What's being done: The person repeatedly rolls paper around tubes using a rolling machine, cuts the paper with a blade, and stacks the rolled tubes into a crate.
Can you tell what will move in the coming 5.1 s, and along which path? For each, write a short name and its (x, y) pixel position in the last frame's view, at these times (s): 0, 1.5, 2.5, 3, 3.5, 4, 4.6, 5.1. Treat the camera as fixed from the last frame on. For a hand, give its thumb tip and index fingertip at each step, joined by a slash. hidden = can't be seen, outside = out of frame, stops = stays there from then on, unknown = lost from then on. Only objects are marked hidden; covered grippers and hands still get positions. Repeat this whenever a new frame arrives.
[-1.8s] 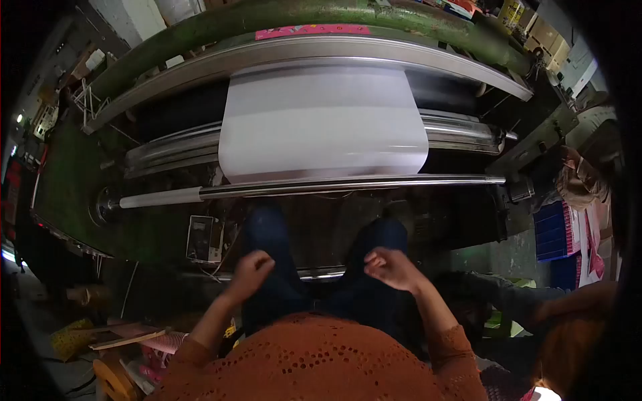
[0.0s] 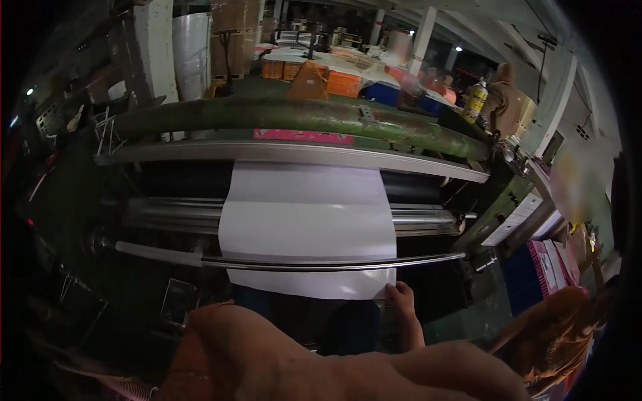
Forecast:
pink printed wrapping paper: (309, 229) (306, 230) (299, 239) (302, 232) (299, 242) (307, 263) stops
left hand: (418, 372)/(452, 309) (189, 334)/(120, 201) (221, 276)/(228, 277) (213, 265)/(222, 265) (309, 277)/(311, 258) (315, 274)/(311, 260) (256, 272)/(248, 257) (312, 271)/(293, 263)
right hand: (389, 289)/(387, 288) (388, 286)/(387, 288) (407, 282)/(405, 283) (373, 252)/(375, 250) (365, 257)/(369, 252) (341, 259)/(350, 260) (344, 254)/(351, 257) (344, 252)/(350, 258)

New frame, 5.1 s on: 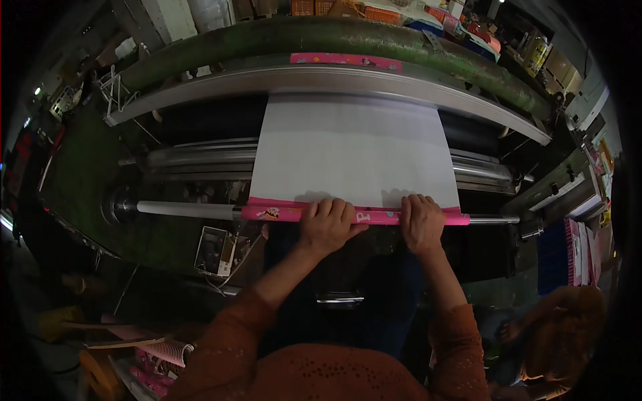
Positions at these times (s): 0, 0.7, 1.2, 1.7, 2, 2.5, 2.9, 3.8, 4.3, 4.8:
pink printed wrapping paper: (356, 209) (355, 218) (358, 214) (362, 212) (359, 215) (358, 213) (358, 213) (358, 213) (358, 213) (338, 218)
small metal blade: (433, 42) (433, 42) (433, 42) (433, 42) (433, 42) (433, 42) (345, 160) (391, 281) (382, 234) (261, 166)
left hand: (365, 224)/(343, 214) (352, 206)/(343, 206) (338, 210)/(334, 193) (349, 195)/(343, 166) (359, 270)/(366, 251) (312, 284)/(312, 270) (326, 268)/(332, 261) (315, 277)/(315, 264) (313, 265)/(311, 258) (304, 230)/(291, 208)
right hand: (402, 203)/(409, 210) (383, 204)/(392, 207) (379, 171)/(388, 152) (395, 172)/(412, 150) (399, 177)/(413, 156) (444, 73)/(454, 80) (365, 170)/(366, 168) (390, 282)/(392, 281) (381, 240)/(380, 237) (269, 168)/(269, 165)

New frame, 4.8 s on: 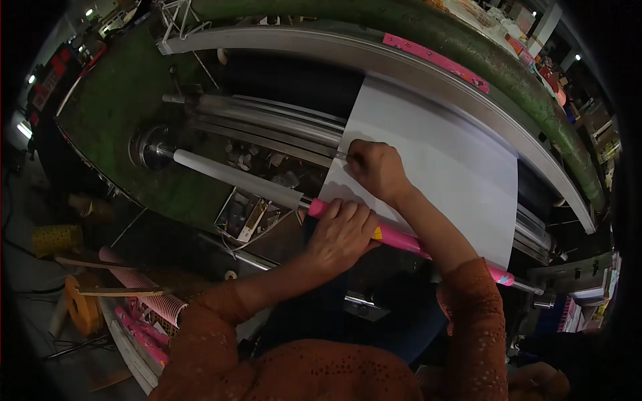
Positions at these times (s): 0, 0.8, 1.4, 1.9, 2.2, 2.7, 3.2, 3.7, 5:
pink printed wrapping paper: (406, 241) (447, 256) (551, 304) (588, 316) hidden hidden hidden hidden hidden
pink printed wrapping paper: hidden (443, 162) (443, 162) (443, 162) (443, 162) (431, 172) (423, 194) (427, 201) (415, 246)
small metal blade: (346, 156) (559, 236) (529, 301) (542, 340) (577, 221) (557, 108) stops
left hand: (373, 245)/(370, 219) (354, 239)/(363, 219) (497, 281)/(502, 271) (545, 300)/(553, 293) (457, 299)/(460, 291) (332, 198)/(335, 193) (324, 230)/(327, 227) (326, 216)/(335, 217) (429, 226)/(419, 223)
right hand: (353, 162)/(353, 158) (550, 249)/(551, 248) (521, 306)/(523, 307) (537, 341)/(535, 340) (574, 231)/(569, 234) (459, 271)/(450, 271) (489, 286)/(485, 279) (497, 278)/(504, 272) (457, 241)/(464, 238)

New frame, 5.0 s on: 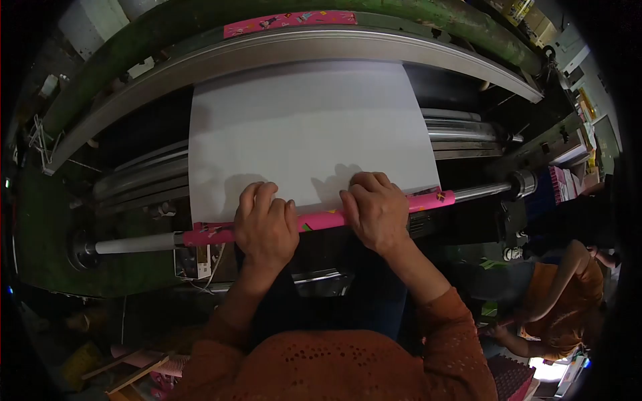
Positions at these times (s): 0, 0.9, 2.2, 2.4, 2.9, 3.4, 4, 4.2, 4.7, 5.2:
pink printed wrapping paper: (319, 216) (326, 210) (318, 200) (318, 200) (318, 200) (318, 200) (290, 222) (290, 223) (341, 217) (493, 198)
small metal blade: outside outside (326, 284) (366, 276) (363, 275) (338, 256) (192, 177) (191, 179) (434, 150) (491, 205)
left hand: (292, 202)/(281, 204) (313, 187)/(296, 149) (314, 285)/(313, 279) (295, 275)/(289, 267) (294, 274)/(289, 266) (293, 274)/(287, 267) (266, 243)/(245, 222) (265, 241)/(247, 227) (255, 239)/(245, 222) (442, 199)/(443, 197)
right hand: (343, 197)/(352, 188) (358, 192)/(379, 158) (340, 287)/(341, 283) (364, 279)/(367, 276) (362, 280)/(365, 278) (337, 264)/(338, 261) (202, 177)/(202, 173) (200, 179)/(199, 177) (435, 149)/(438, 146) (490, 214)/(492, 215)

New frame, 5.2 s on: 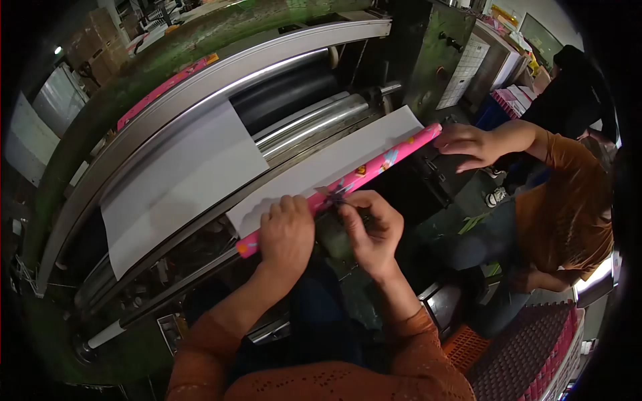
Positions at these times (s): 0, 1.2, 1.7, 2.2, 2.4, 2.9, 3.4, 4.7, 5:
pink printed wrapping paper: (341, 185) (441, 349) (441, 349) hidden hidden hidden hidden hidden hidden
pink printed wrapping paper: (181, 185) (186, 201) (194, 214) (179, 232) (180, 240) (205, 246) (216, 267) (216, 266) (217, 261)
small metal blade: (335, 197) (122, 72) stops
left hand: (298, 214)/(296, 213) (142, 292)/(146, 282) (150, 316)/(153, 311) (135, 336)/(140, 330) (123, 327)/(127, 321) (187, 294)/(170, 281) (174, 285)/(167, 281) (141, 267)/(124, 251) (217, 335)/(208, 324)
right hand: (342, 209)/(345, 207) (226, 276)/(229, 278) (287, 230)/(286, 223) (269, 273)/(281, 237) (228, 253)/(219, 243) (217, 252)/(217, 241) (195, 266)/(199, 258) (196, 272)/(187, 241) (161, 186)/(153, 158)

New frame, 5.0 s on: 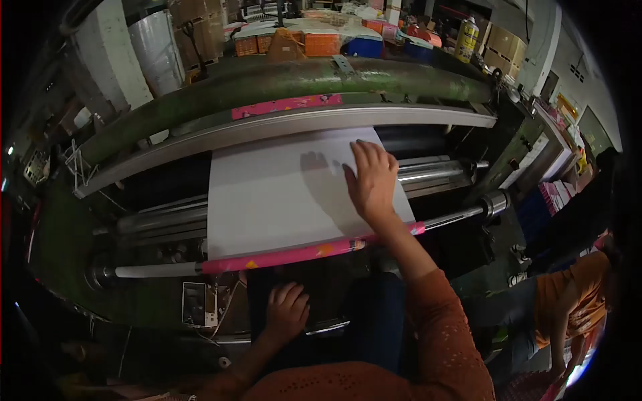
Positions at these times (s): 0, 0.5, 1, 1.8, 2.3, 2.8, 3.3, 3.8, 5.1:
pink printed wrapping paper: (316, 251) (316, 251) (316, 251) (316, 251) (291, 257) (292, 256) (333, 248) (455, 214) (516, 321)
pink printed wrapping paper: hidden hidden hidden hidden hidden hidden (308, 175) (308, 175) (299, 188)
small metal blade: (343, 65) (335, 88) (310, 304) (344, 310) (218, 220) (206, 221) (425, 179) (442, 235) (354, 59)
left hand: (306, 307)/(304, 296) (296, 314)/(292, 306) (303, 303)/(302, 301) (291, 303)/(287, 300) (282, 285)/(273, 270) (270, 273)/(259, 254) (259, 271)/(255, 256) (432, 224)/(429, 221) (236, 242)/(240, 238)
right hand: (348, 166)/(356, 144) (331, 92)/(334, 96) (315, 311)/(315, 308) (344, 312)/(344, 307) (226, 220)/(226, 217) (216, 227)/(214, 225) (425, 181)/(425, 180) (452, 234)/(455, 233) (379, 223)/(371, 222)

